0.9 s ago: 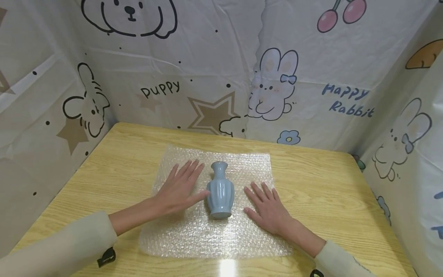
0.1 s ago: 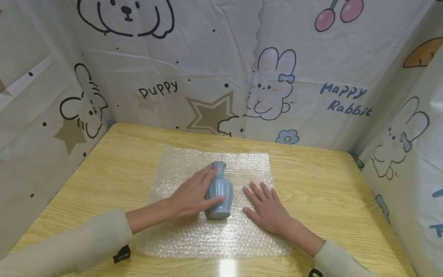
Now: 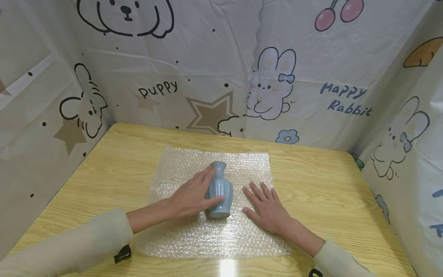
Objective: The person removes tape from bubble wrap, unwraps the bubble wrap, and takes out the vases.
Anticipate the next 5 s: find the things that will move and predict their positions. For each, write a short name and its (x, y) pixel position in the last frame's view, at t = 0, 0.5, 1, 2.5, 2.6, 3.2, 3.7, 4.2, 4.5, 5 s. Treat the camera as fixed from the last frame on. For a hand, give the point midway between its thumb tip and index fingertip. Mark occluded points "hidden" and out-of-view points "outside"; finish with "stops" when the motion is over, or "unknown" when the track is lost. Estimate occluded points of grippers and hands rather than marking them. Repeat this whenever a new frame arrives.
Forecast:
light blue ceramic vase: (219, 192) (219, 192) (220, 191) (222, 196) (222, 195) (221, 184) (218, 160) (218, 147) (218, 143) (216, 138)
left hand: (215, 180) (218, 181) (218, 184) (220, 193) (220, 193) (218, 181) (215, 158) (216, 148) (215, 142) (212, 137)

